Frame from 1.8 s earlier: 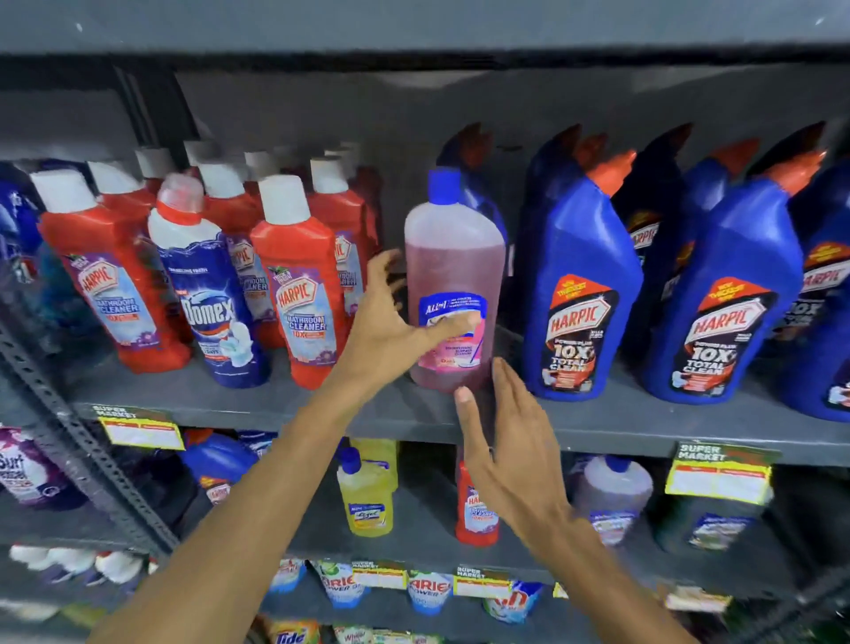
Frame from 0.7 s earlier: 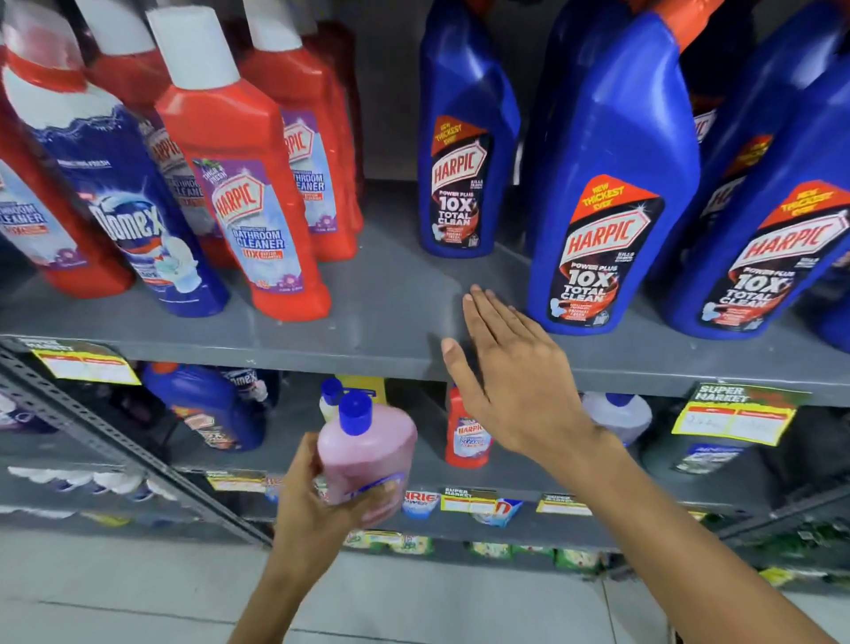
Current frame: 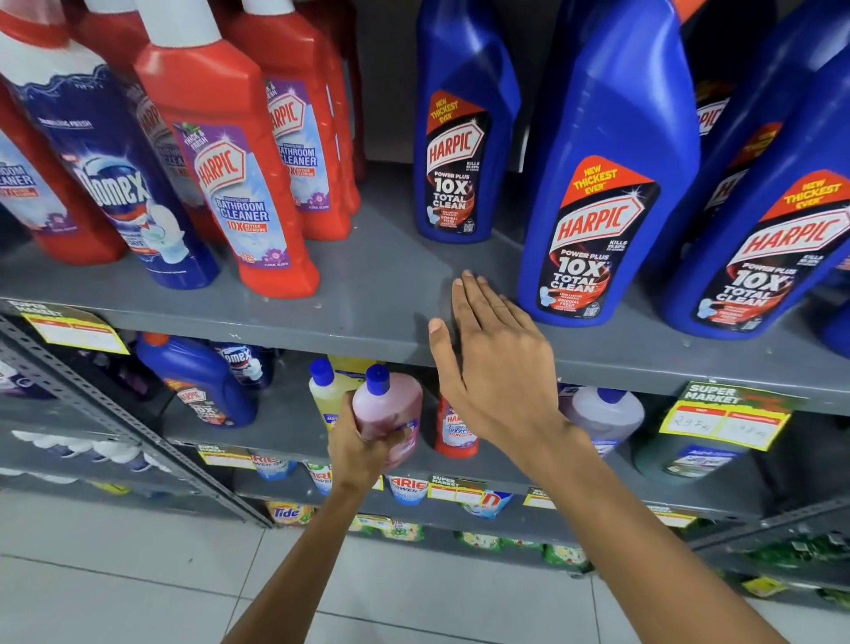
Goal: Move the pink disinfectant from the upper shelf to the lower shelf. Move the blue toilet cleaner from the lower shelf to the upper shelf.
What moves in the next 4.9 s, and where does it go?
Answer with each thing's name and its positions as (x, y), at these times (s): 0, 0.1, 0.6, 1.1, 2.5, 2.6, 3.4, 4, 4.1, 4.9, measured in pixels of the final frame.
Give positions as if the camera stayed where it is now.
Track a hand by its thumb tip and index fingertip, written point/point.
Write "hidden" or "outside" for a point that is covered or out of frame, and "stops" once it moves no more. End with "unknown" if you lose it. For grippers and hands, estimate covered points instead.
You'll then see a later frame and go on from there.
blue Harpic toilet cleaner bottle: (197, 381) (197, 381) (197, 381) (197, 381) (197, 381) (196, 381) (158, 458) (355, 183) (377, 153) (434, 168)
left hand: (414, 434)/(371, 397) (417, 433)/(374, 397) (417, 430)/(380, 392) (415, 430)/(380, 397) (202, 431)/(179, 389) (206, 420)/(195, 381) (189, 505)/(178, 447) (379, 308)/(353, 212) (393, 267)/(378, 173) (440, 229)/(433, 160)
right hand: (444, 321)/(471, 282) (444, 321)/(470, 282) (441, 323)/(468, 280) (440, 324)/(468, 282) (242, 448)/(271, 417) (251, 439)/(280, 413) (301, 453)/(299, 405) (487, 354)/(494, 303) (483, 345)/(496, 300) (474, 337)/(489, 309)

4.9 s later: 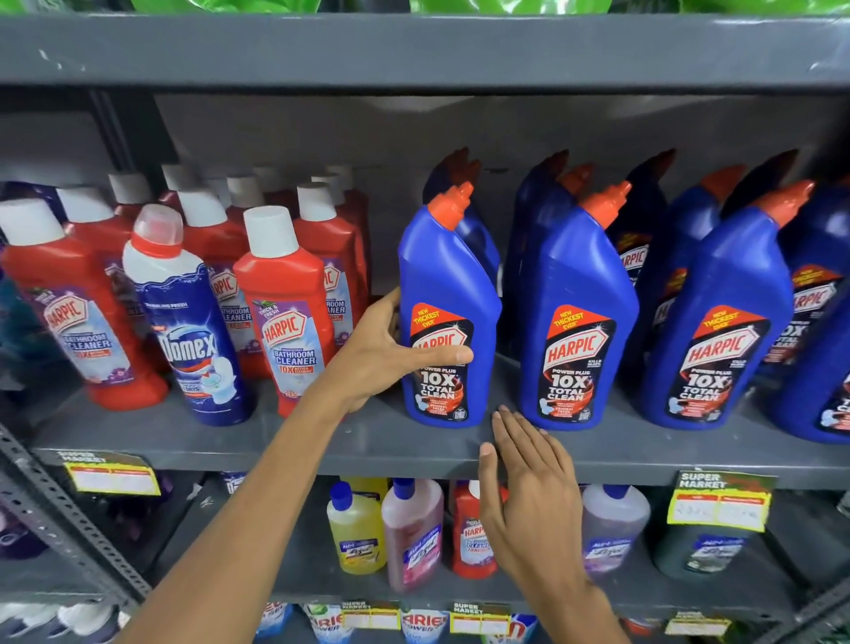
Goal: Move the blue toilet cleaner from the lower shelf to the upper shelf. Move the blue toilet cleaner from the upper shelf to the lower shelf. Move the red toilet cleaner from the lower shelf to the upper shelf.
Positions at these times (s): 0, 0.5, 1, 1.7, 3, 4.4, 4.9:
blue and white Domex bottle: (186, 325) (186, 325) (191, 322) (119, 570) (213, 524) stops
red Harpic cleaner bottle: (473, 531) (473, 531) (473, 531) (473, 531) (473, 531) (483, 532) (456, 570)
left hand: (457, 361)/(445, 309) (174, 394)/(161, 386) (205, 362)/(190, 311) (141, 612)/(137, 538) (212, 560)/(213, 510) (486, 541)/(455, 508) (463, 597)/(442, 540)
right hand: (491, 448)/(499, 420) (343, 496)/(337, 453) (231, 455)/(256, 418) (237, 447)/(258, 417) (229, 436)/(258, 415) (512, 584)/(522, 554) (519, 599)/(507, 546)

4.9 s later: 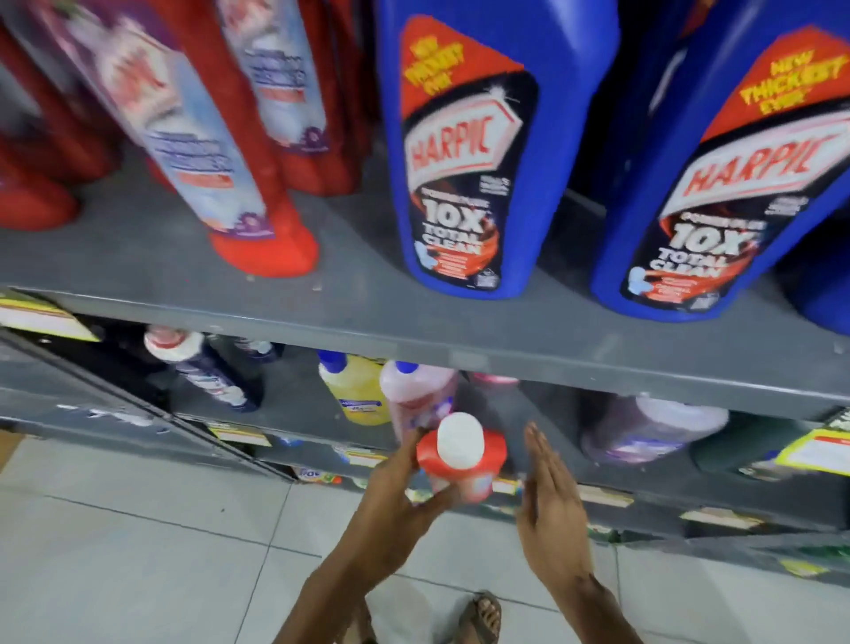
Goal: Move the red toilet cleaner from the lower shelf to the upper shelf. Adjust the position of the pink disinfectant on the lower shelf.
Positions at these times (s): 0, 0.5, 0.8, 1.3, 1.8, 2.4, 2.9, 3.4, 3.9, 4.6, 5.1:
pink Lizol disinfectant bottle: (418, 396) (418, 396) (418, 396) (418, 396) (418, 396) (418, 396) (418, 396) (418, 396) (436, 399) (494, 408) (493, 406)
red Harpic cleaner bottle: (461, 458) (45, 275) (44, 75) (175, 96) (194, 103) (215, 104) (155, 223) stops
left hand: (466, 487)/(449, 425) outside outside outside outside/(2, 23) (11, 104)/(21, 34) (144, 392)/(126, 395) (449, 442)/(411, 401) (457, 419)/(417, 385) (487, 433)/(467, 378) (436, 484)/(417, 434)
right hand: (530, 479)/(528, 428) (199, 393)/(200, 323) (114, 300)/(146, 242) (166, 291)/(200, 254) (172, 294)/(201, 257) (164, 294)/(194, 258) (345, 457)/(351, 415) (511, 463)/(537, 435) (518, 464)/(544, 430) (518, 464)/(541, 431) (526, 472)/(550, 438)

